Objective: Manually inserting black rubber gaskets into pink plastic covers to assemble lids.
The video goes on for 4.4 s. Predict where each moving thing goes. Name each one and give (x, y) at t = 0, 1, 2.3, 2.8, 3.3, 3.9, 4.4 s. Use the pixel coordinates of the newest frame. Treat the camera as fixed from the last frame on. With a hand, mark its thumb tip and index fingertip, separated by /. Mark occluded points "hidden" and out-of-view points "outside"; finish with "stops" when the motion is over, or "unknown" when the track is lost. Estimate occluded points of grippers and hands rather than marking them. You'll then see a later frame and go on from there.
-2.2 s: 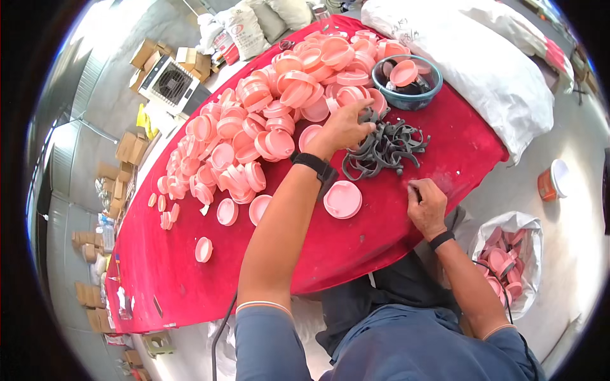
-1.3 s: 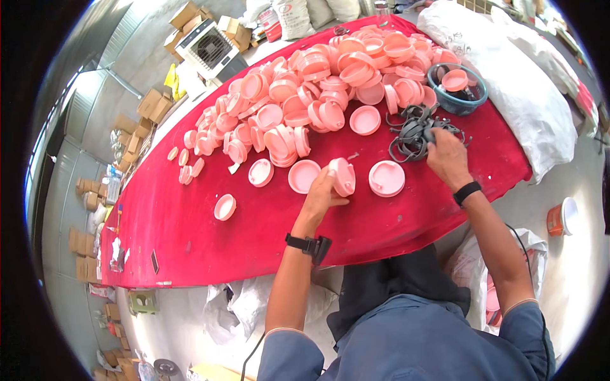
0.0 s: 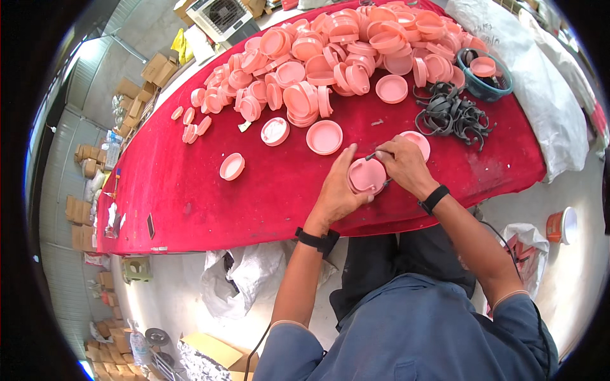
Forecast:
black curved gasket: (376, 156) (357, 161) (367, 161) (369, 164) (372, 164) (378, 166) (377, 165)
left hand: (371, 187)/(356, 151) (352, 169)/(349, 159) (364, 168)/(361, 158) (367, 170)/(364, 163) (369, 167)/(367, 161) stops
right hand: (380, 153)/(380, 151) (362, 168)/(365, 162) (375, 165)/(376, 161) (375, 165)/(374, 163) (379, 169)/(376, 165) (380, 197)/(378, 194) (377, 202)/(373, 193)

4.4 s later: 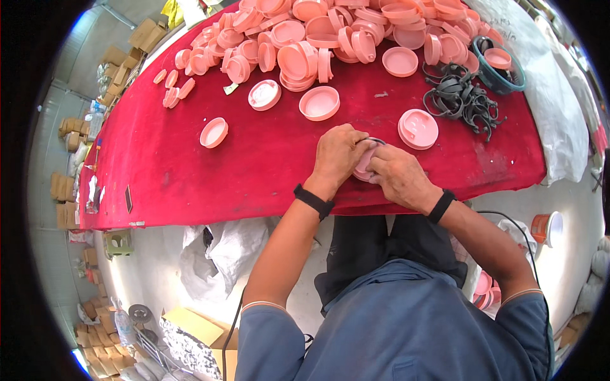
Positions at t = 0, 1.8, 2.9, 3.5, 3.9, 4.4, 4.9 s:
pink plastic lid: (368, 161) (401, 147) hidden hidden hidden hidden hidden
pink plastic lid: (417, 129) (417, 129) (417, 129) (417, 129) (415, 130) (411, 141) (410, 144)
pink plastic lid: (319, 103) (319, 103) (325, 142) (339, 149) (326, 148) stops
black curved gasket: hidden hidden (430, 101) (428, 82) (436, 128) (420, 121) (414, 122)
left hand: (371, 142)/(367, 135) (398, 128)/(395, 117) (321, 146)/(310, 147) (353, 167)/(334, 129) (404, 147)/(413, 106) (409, 128)/(402, 120) (407, 129)/(409, 119)
right hand: (375, 181)/(371, 171) (397, 190)/(415, 156) (435, 112)/(435, 109) (428, 92)/(433, 92) (444, 108)/(437, 108) (425, 121)/(424, 116) (421, 129)/(421, 123)

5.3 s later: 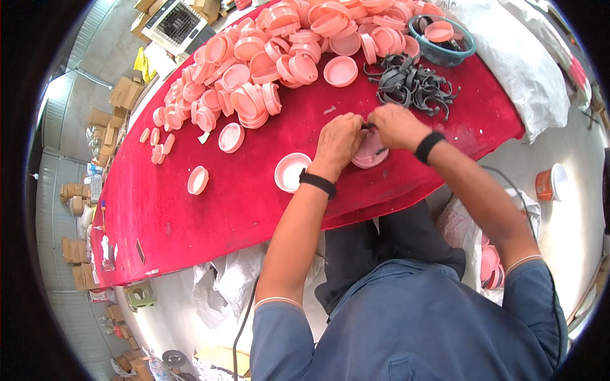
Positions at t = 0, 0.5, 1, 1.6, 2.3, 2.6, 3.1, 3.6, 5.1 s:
pink plastic lid: (369, 149) (367, 150) (365, 150) (369, 148) (367, 150) (368, 148) (364, 142) (370, 159) (502, 259)
black curved gasket: (369, 126) (368, 128) (369, 130) (379, 133) (376, 131) (377, 128) (381, 135) (371, 143) (500, 263)
left hand: (363, 132)/(362, 125) (364, 132)/(360, 129) (367, 130)/(358, 127) (368, 131)/(360, 129) (366, 132)/(359, 130) (367, 131)/(360, 128) (357, 140)/(343, 129) (342, 137)/(363, 140) (305, 185)/(286, 159)
right hand: (376, 129)/(377, 125) (380, 140)/(376, 132) (381, 144)/(379, 133) (376, 164)/(378, 159) (376, 163)/(379, 158) (377, 161)/(373, 151) (388, 141)/(384, 121) (380, 157)/(379, 139) (509, 255)/(511, 244)

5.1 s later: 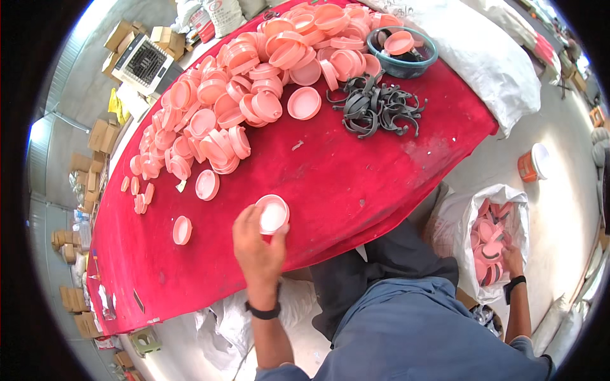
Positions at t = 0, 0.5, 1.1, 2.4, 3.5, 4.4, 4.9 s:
pink plastic lid: (272, 214) (283, 206) (299, 200) (320, 191) (319, 189) (322, 184) (326, 178)
black curved gasket: hidden (371, 120) (376, 146) (313, 170) (319, 171) (332, 176) (330, 182)
left hand: (283, 227)/(261, 205) (265, 205)/(274, 201) (299, 213)/(275, 200) (308, 177)/(303, 172) (309, 175)/(305, 174) (305, 177)/(315, 177) (311, 172)/(319, 174)
right hand: (500, 247)/(501, 236) (370, 117)/(380, 111) (378, 124)/(374, 119) (321, 171)/(319, 167) (328, 199)/(322, 198) (323, 198)/(336, 172) (319, 199)/(332, 180)

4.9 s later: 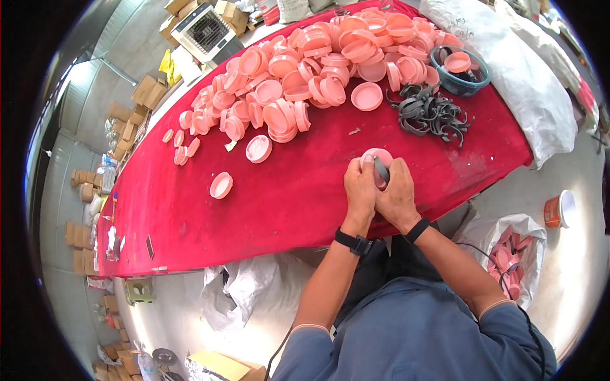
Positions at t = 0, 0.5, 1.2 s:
pink plastic lid: (377, 167) (437, 179) hidden
black curved gasket: (381, 170) (433, 174) hidden
left hand: (366, 157)/(372, 161) (428, 170)/(422, 161) (269, 108)/(266, 102)
right hand: (369, 181)/(384, 167) (446, 188)/(449, 167) (462, 222)/(458, 202)

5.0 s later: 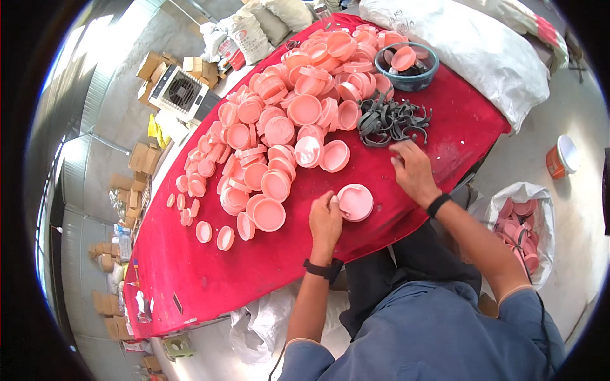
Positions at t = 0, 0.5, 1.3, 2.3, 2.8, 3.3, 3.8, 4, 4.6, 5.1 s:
pink plastic lid: (355, 202) (361, 200) (369, 201) (372, 206) (375, 204) (375, 204) (374, 207) (371, 206) (375, 203) (364, 202)
black curved gasket: hidden (378, 142) (373, 179) (377, 188) (381, 189) (378, 188) (378, 189) (375, 187) (376, 187) (355, 201)
left hand: (332, 198)/(329, 193) (365, 216)/(339, 194) (365, 198)/(355, 185) (367, 192)/(367, 185) (368, 192)/(367, 184) (369, 191)/(369, 184) (370, 191)/(370, 185) (370, 192)/(370, 185) (361, 194)/(356, 189) (358, 206)/(349, 199)
right hand: (393, 160)/(393, 152) (384, 144)/(384, 141) (383, 182)/(380, 175) (382, 196)/(381, 188) (382, 199)/(379, 189) (383, 220)/(381, 215) (378, 220)/(377, 217) (378, 220)/(377, 216) (379, 219)/(372, 205) (369, 212)/(374, 185)

